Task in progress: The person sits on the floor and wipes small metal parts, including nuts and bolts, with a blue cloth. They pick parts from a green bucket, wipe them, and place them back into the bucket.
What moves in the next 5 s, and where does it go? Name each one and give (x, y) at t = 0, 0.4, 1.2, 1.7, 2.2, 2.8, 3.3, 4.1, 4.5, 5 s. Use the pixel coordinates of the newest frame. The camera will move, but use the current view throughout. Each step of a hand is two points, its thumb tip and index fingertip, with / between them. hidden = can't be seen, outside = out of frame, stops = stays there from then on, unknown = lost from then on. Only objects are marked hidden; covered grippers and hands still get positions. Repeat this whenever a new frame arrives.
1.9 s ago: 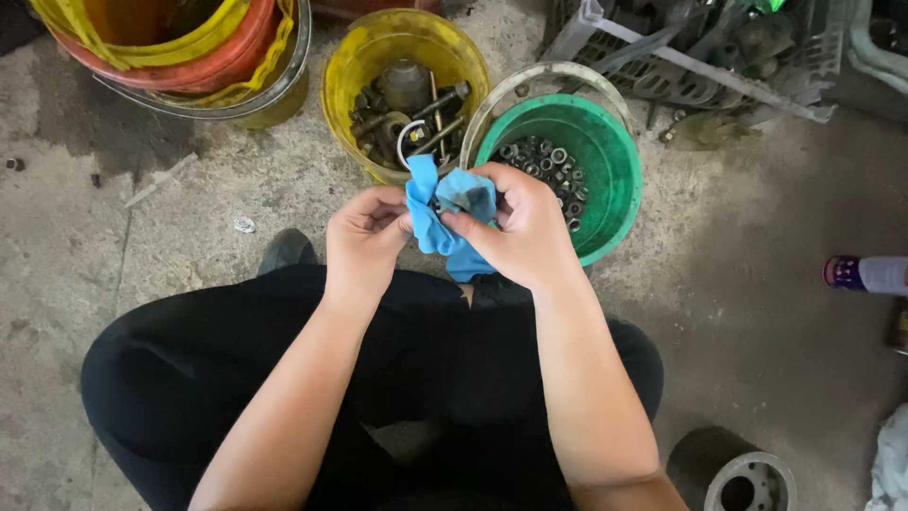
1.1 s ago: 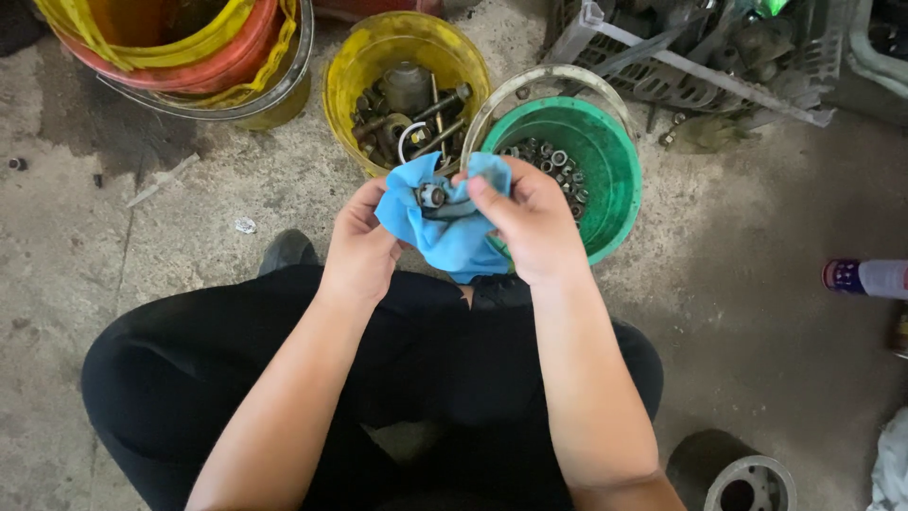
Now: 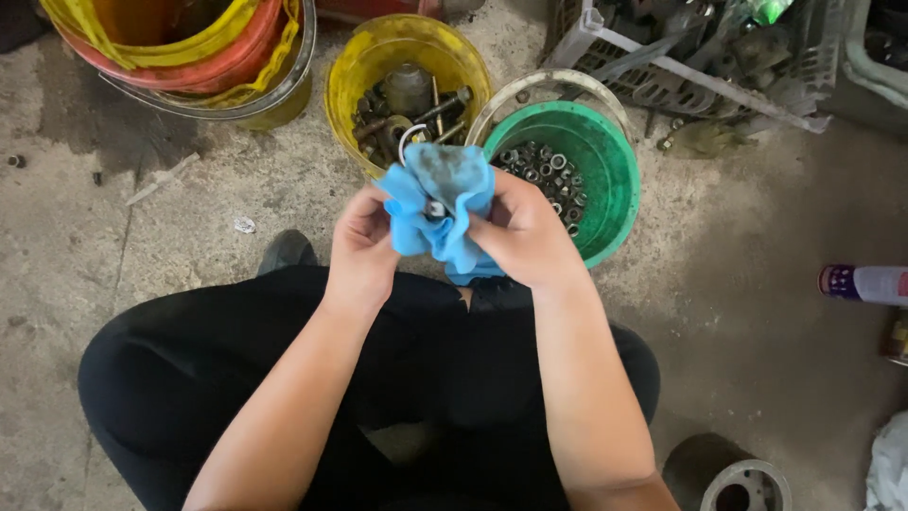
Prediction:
grease-stained blue cloth: (438, 203) (444, 216) (433, 198) (444, 213) (431, 194) (422, 196) (417, 211) (409, 209) stops
left hand: (414, 222)/(403, 206) (414, 225)/(407, 210) (412, 222)/(395, 179) (417, 224)/(421, 200) (404, 204)/(404, 184) (407, 213)/(394, 184) (415, 215)/(417, 185) (430, 228)/(423, 205) (423, 222)/(419, 198) (423, 221)/(417, 199)
right hand: (453, 216)/(446, 188) (450, 236)/(456, 203) (449, 209)/(449, 174) (447, 210)/(445, 184) (444, 213)/(445, 173) (504, 175)/(513, 164) (444, 228)/(450, 173) (444, 219)/(462, 212) (459, 225)/(452, 175) (445, 216)/(449, 190)

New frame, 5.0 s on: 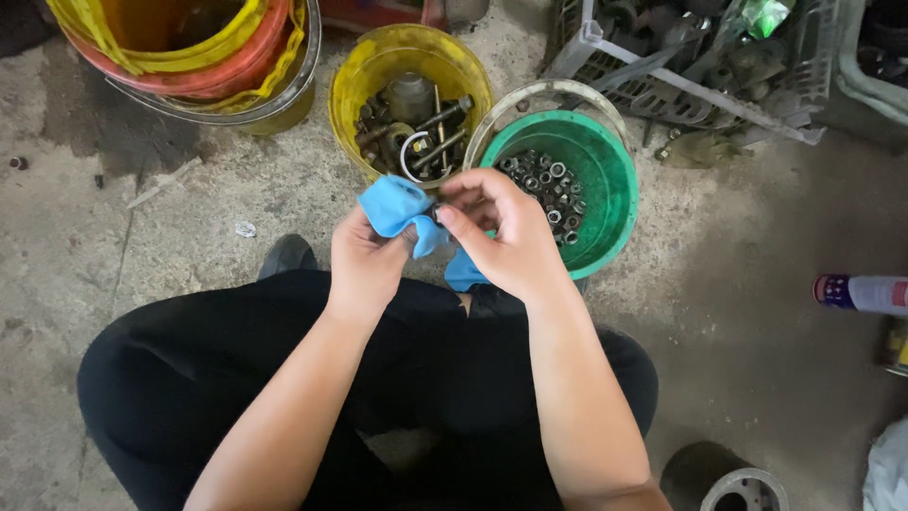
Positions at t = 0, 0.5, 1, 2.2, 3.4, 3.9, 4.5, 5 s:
grease-stained blue cloth: (402, 212) (401, 214) (398, 215) (393, 212) (395, 212) (398, 207) (303, 189) (357, 200)
shiny silver nut: (438, 214) (441, 214) (444, 213) (439, 212) (451, 206) (483, 193) (415, 246) hidden
short metal bolt: hidden hidden hidden hidden (405, 206) (407, 204) (297, 178) (362, 197)
left hand: (420, 224)/(414, 202) (423, 229)/(415, 203) (420, 228)/(413, 206) (414, 228)/(406, 201) (387, 214)/(392, 181) (398, 211)/(400, 196) (291, 191)/(289, 170) (355, 209)/(343, 182)
right hand: (442, 218)/(446, 193) (441, 219)/(451, 210) (448, 230)/(450, 198) (442, 225)/(453, 198) (456, 218)/(454, 190) (492, 193)/(479, 175) (414, 255)/(405, 240) (397, 269)/(399, 242)

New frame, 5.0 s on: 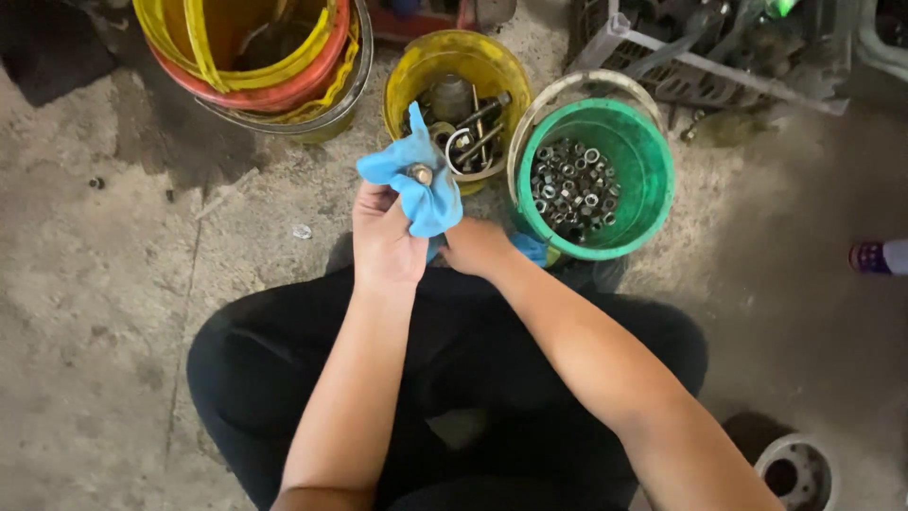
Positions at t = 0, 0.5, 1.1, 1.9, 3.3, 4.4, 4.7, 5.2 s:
grease-stained blue cloth: (417, 177) (464, 185) (484, 219) (472, 232) (474, 212) (486, 196) (476, 212) (477, 176)
short metal bolt: (421, 175) (456, 194) (477, 218) hidden (481, 208) (485, 201) (485, 198) (486, 191)
left hand: (416, 185)/(405, 162) (450, 201)/(449, 175) (463, 215)/(470, 166) (475, 232)/(464, 214) (452, 187)/(451, 171) (472, 212)/(469, 193) (468, 216)/(469, 198) (453, 197)/(451, 179)
right hand: (441, 251)/(442, 227) (531, 185)/(524, 173) (499, 226)/(478, 199) (497, 227)/(485, 196) (495, 198)/(485, 195) (509, 205)/(500, 185) (495, 191)/(489, 199) (491, 206)/(493, 166)

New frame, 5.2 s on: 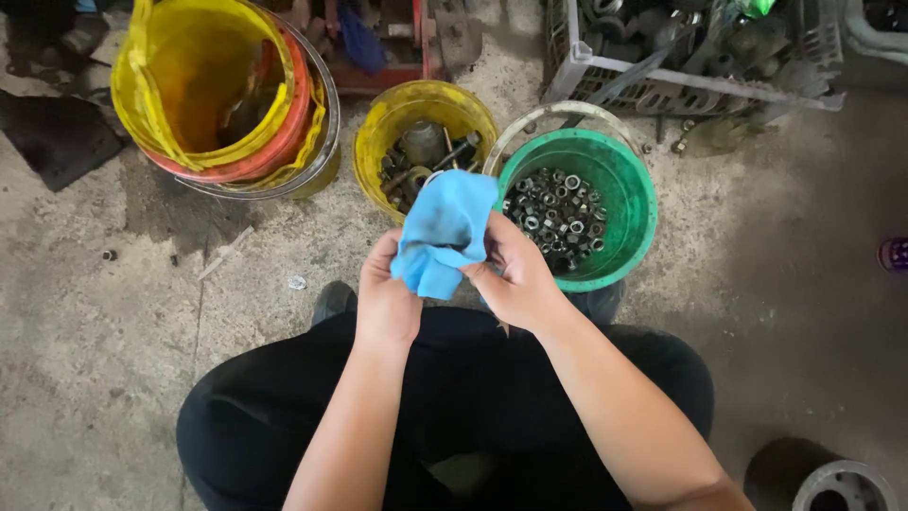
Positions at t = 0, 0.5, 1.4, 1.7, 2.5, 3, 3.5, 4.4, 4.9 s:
grease-stained blue cloth: (444, 231) (464, 218) (469, 214) (463, 215) (448, 235) (447, 224) (460, 218) (441, 240) (452, 239)
short metal bolt: (453, 245) (451, 239) (462, 227) (456, 227) hidden hidden (392, 229) hidden hidden
left hand: (425, 253)/(420, 237) (431, 248)/(424, 231) (453, 264)/(451, 253) (437, 263)/(439, 249) (426, 250)/(426, 241) (422, 251)/(425, 235) (383, 232)/(384, 219) (426, 257)/(411, 232) (392, 236)/(418, 232)
right hand: (459, 260)/(456, 222) (469, 247)/(473, 218) (475, 234)/(482, 213) (472, 233)/(478, 214) (454, 253)/(450, 231) (462, 235)/(454, 221) (480, 230)/(474, 185) (451, 258)/(446, 239) (459, 261)/(458, 244)

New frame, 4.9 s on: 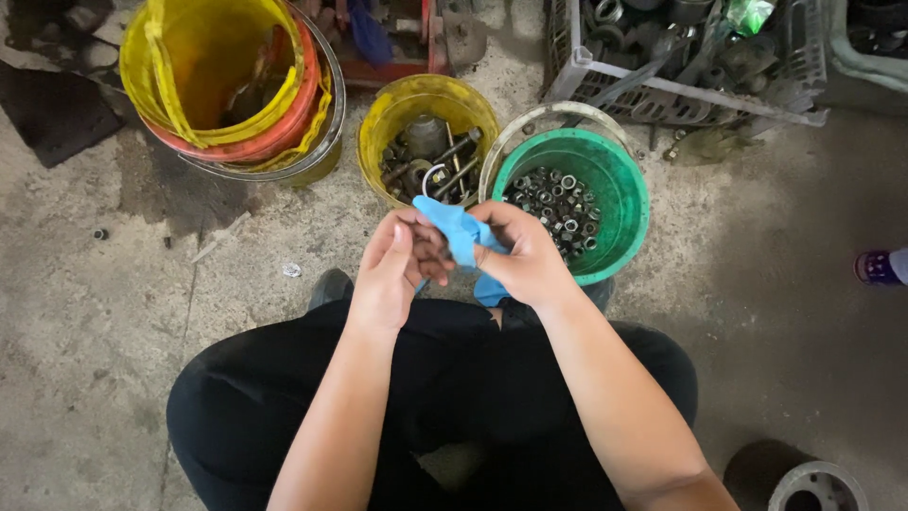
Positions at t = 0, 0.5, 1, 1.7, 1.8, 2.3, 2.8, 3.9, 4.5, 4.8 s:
grease-stained blue cloth: (460, 230) (486, 218) (601, 181) (627, 177) (623, 179) (601, 178) (577, 183) (543, 203) (499, 211) (500, 212)
shiny silver nut: hidden hidden hidden hidden hidden (410, 250) hidden (476, 249) (472, 216) (468, 216)
left hand: (402, 224)/(427, 222) (439, 241)/(445, 243) (424, 228)/(443, 248) (414, 267)/(423, 260) (405, 268)/(418, 259) (381, 276)/(389, 278) (392, 267)/(399, 252) (475, 277)/(485, 256) (476, 234)/(471, 203) (471, 232)/(470, 205)
right hand: (466, 252)/(465, 235) (495, 228)/(499, 212) (619, 178)/(626, 171) (645, 166)/(646, 166) (643, 166)/(643, 165) (617, 169)/(618, 169) (590, 176)/(594, 178) (579, 182)/(552, 177) (515, 202)/(501, 196) (493, 221)/(489, 206)

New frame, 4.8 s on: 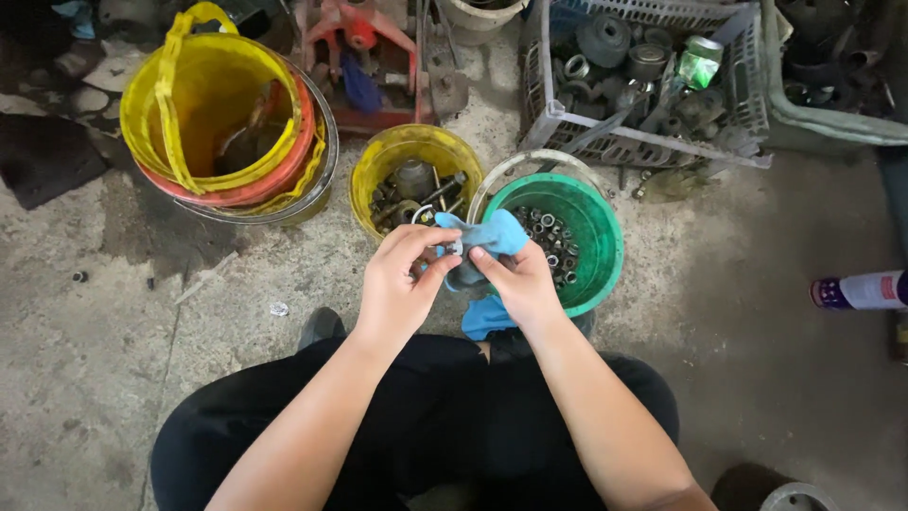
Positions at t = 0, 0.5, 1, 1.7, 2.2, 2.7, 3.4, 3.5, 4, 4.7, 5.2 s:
grease-stained blue cloth: (481, 244) (474, 270) (477, 282) (476, 262) (486, 249) (471, 256) (506, 260) (557, 228) (624, 254) (555, 257) hidden
shiny silver nut: (454, 247) (452, 250) (460, 257) (431, 236) (448, 260) (442, 266) (448, 254) (436, 245) (460, 260) (471, 274) (476, 275)
left hand: (456, 262)/(455, 237) (448, 261)/(449, 240) (443, 272)/(468, 253) (434, 250)/(416, 208) (446, 272)/(447, 224) (441, 275)/(441, 235) (437, 266)/(435, 232) (435, 260)/(426, 223) (453, 274)/(449, 235) (465, 289)/(462, 255) (469, 291)/(464, 261)
right hand: (475, 252)/(471, 238) (483, 266)/(464, 251) (493, 263)/(466, 256) (498, 257)/(477, 243) (466, 270)/(464, 253) (458, 285)/(452, 265) (527, 253)/(511, 231) (593, 226)/(580, 206) (667, 193)/(646, 226) (555, 267)/(546, 265) (542, 284)/(539, 281)

